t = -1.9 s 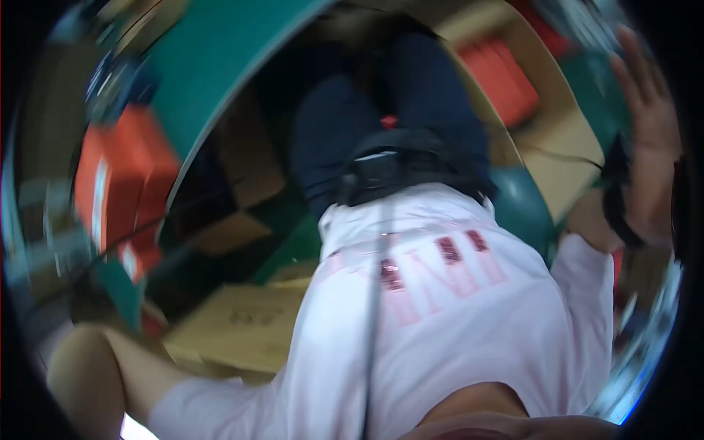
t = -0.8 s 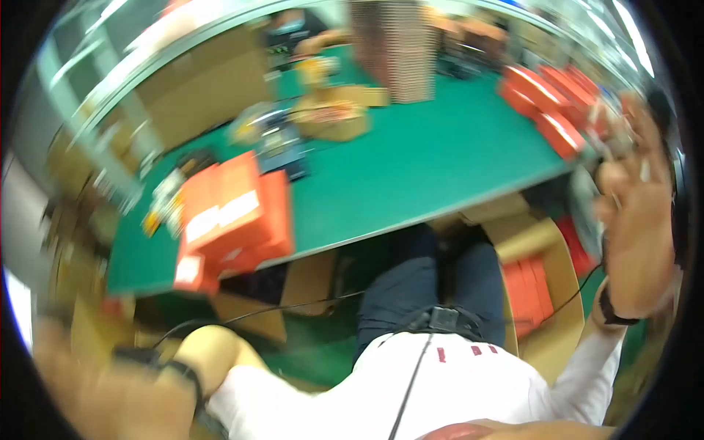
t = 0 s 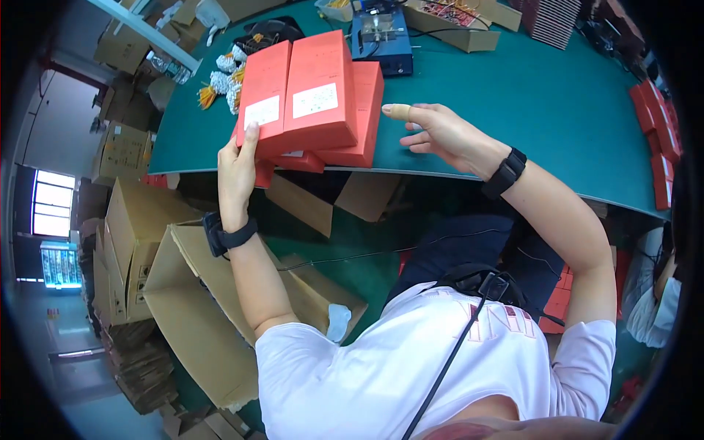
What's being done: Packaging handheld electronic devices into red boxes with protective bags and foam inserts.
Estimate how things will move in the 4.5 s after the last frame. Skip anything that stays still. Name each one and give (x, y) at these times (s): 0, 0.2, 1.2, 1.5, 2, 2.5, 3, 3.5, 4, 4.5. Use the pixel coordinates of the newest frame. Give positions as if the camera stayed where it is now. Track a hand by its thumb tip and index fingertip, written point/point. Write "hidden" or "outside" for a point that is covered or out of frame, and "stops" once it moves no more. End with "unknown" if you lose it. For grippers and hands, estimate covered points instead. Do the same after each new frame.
red product box: (264, 93) (270, 96) (284, 117) (470, 155) (622, 169) (605, 136) (624, 169) (632, 172) (635, 193) (641, 190)
red product box: (320, 90) (320, 90) (365, 80) (373, 81) (385, 82) stops
left hand: (253, 124)/(251, 127) (255, 126)/(262, 129) (253, 152)/(256, 134) (428, 250)/(417, 175) (574, 198)/(580, 113) (589, 168)/(589, 88) (596, 197)/(626, 113) (600, 195)/(633, 109) (603, 214)/(646, 148) (593, 192)/(633, 173)
right hand: (383, 109)/(406, 111) (357, 126)/(383, 86) (391, 117)/(399, 61) (574, 252)/(595, 55) (606, 192)/(641, 149) (587, 157)/(610, 137) (622, 176)/(624, 147) (628, 178)/(627, 155) (629, 200)/(636, 192) (644, 184)/(643, 179)

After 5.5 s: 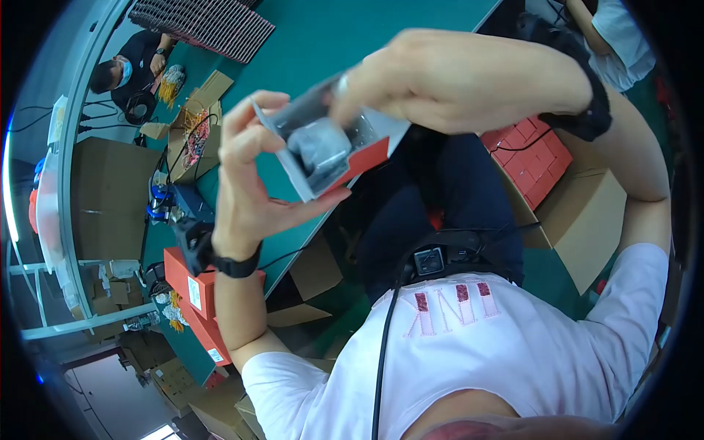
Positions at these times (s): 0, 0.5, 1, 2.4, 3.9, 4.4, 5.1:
red product box: (336, 154) (287, 150) (257, 156) (265, 187) stops
gray handheld fan in white bag: (320, 146) (327, 126) (347, 97) (372, 87) (370, 189) (349, 194) (347, 183)
clear plastic tray: (343, 126) (331, 129) (361, 108) hidden (365, 118) stops
left hand: (339, 186)/(282, 139) (312, 156)/(286, 124) (343, 128)/(319, 75) (298, 83)/(321, 65) (282, 166)/(300, 156) (279, 194)/(308, 144) (271, 159)/(288, 136)
right hand: (378, 121)/(348, 119) (319, 106)/(324, 107) (374, 75)/(378, 68) (418, 44)/(427, 22) (417, 218)/(396, 177) (404, 218)/(396, 180) (417, 211)/(391, 172)

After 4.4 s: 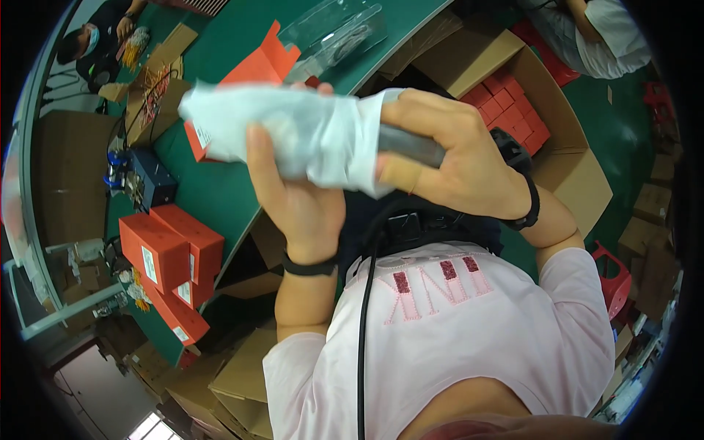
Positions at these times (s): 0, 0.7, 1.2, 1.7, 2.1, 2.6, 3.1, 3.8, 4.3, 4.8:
red product box: (251, 75) (251, 75) (251, 75) (251, 75) (251, 75) (251, 75) (251, 75) (221, 99) (213, 103) (242, 82)
gray handheld fan in white bag: (313, 134) (310, 129) (308, 130) (335, 77) (365, 75) (414, 56) (448, 53) outside (306, 45) (326, 29)
left hand: (230, 135)/(268, 83) (227, 107)/(247, 79) (221, 113)/(243, 80) (395, 91)/(309, 62) (370, 62)/(393, 50) (368, 40)/(402, 32) (496, 102)/(479, 69) (291, 59)/(253, 45) (254, 73)/(247, 54) (283, 100)/(215, 42)
right hand: (378, 163)/(370, 119) (395, 156)/(363, 113) (396, 163)/(368, 115) (440, 77)/(398, 82) (403, 142)/(426, 60) (485, 84)/(495, 63) (462, 82)/(440, 90) outside (348, 38)/(310, 18) outside

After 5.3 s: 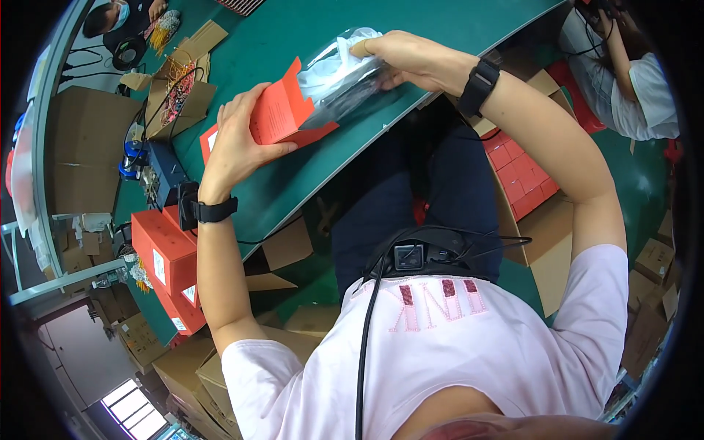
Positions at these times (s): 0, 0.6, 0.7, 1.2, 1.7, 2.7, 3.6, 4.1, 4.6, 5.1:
red product box: (275, 112) (297, 121) (296, 122) (286, 107) (284, 117) (303, 109) (278, 104) (279, 99) (293, 96) (282, 95)
gray handheld fan in white bag: (336, 70) (368, 82) (365, 82) (362, 67) (161, 99) hidden hidden hidden hidden hidden
clear plastic tray: (347, 86) (380, 97) (381, 98) (381, 70) (64, 174) hidden hidden hidden hidden hidden
left hand: (294, 147)/(269, 85) (322, 156)/(294, 91) (320, 158)/(290, 92) (317, 135)/(271, 71) (347, 110)/(238, 68) (295, 112)/(194, 76) (274, 121)/(236, 40) (261, 114)/(245, 45) (287, 108)/(249, 63) (313, 116)/(218, 70)
right hand: (348, 49)/(354, 60) (382, 63)/(376, 69) (384, 59)/(376, 64) (382, 56)/(367, 54) (226, 63)/(278, 9) (248, 85)/(254, 77) (300, 96)/(292, 90) (289, 99)/(283, 92) (266, 59)/(252, 1) (253, 64)/(239, 46)

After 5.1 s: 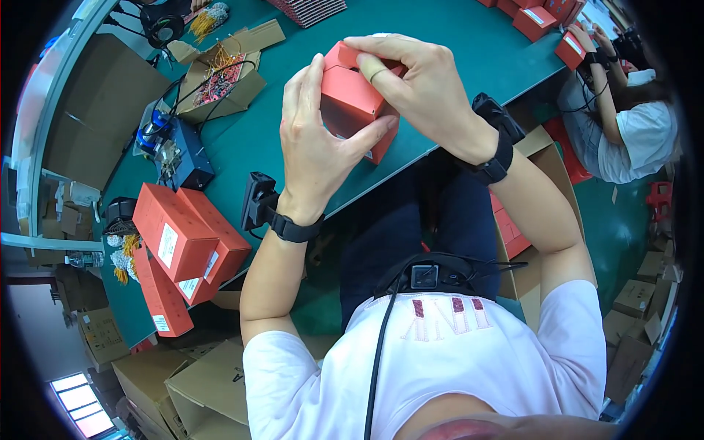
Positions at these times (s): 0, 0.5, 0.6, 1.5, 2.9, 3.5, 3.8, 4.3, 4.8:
red product box: (357, 99) (357, 98) (357, 98) (314, 121) (323, 34) stops
red product box: (174, 231) (174, 231) (174, 231) (174, 231) (249, 163) (381, 128) (383, 155) (388, 153) (397, 156)
left hand: (387, 121)/(319, 55) (392, 124)/(315, 56) (390, 123)/(313, 55) (245, 100)/(304, 86) (258, 185)/(210, 137) (412, 158)/(336, 109) (403, 182)/(339, 111) (394, 196)/(361, 105) (396, 193)/(376, 108)
right hand: (362, 60)/(350, 41) (363, 63)/(351, 44) (364, 65)/(351, 48) (333, 161)/(223, 100) (332, 193)/(330, 133) (470, 152)/(469, 73) (422, 145)/(387, 122) (419, 144)/(390, 106) (420, 151)/(427, 123)

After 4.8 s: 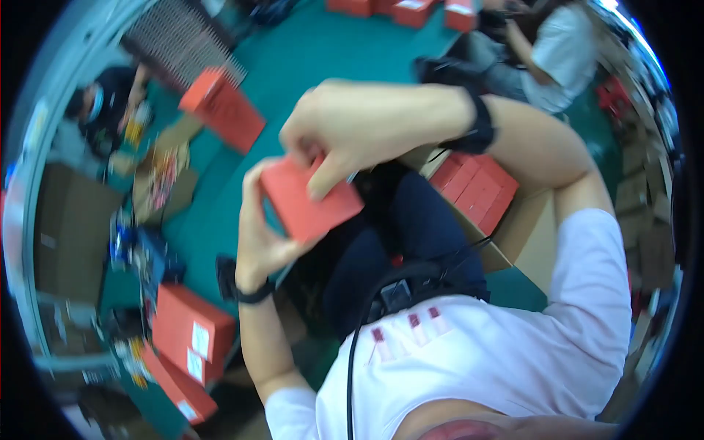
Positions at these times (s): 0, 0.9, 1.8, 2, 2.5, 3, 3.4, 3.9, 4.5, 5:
red product box: (309, 198) (331, 174) (275, 193) (281, 196) (264, 192) (221, 226) (221, 224) (220, 227) (244, 205) (244, 205)
gray handheld fan in white bag: hidden hidden hidden (279, 192) (272, 184) (285, 176) (292, 171) (281, 155) (286, 111) (319, 178)
clear plastic tray: hidden hidden hidden (290, 195) (276, 189) (293, 180) (306, 172) stops
left hand: (327, 229)/(280, 163) (339, 210)/(298, 133) (278, 223)/(276, 172) (278, 236)/(256, 182) (260, 224)/(254, 181) (290, 208)/(263, 177) (283, 202)/(253, 172) (280, 201)/(252, 181) (260, 190)/(210, 146) (267, 221)/(283, 192)
right hand: (323, 186)/(322, 159) (362, 164)/(365, 144) (321, 195)/(332, 180) (362, 204)/(342, 196) (294, 184)/(272, 165) (264, 184)/(265, 181) (316, 115)/(318, 106) (283, 111)/(286, 115) (315, 30)/(318, 38) (431, 120)/(426, 82)

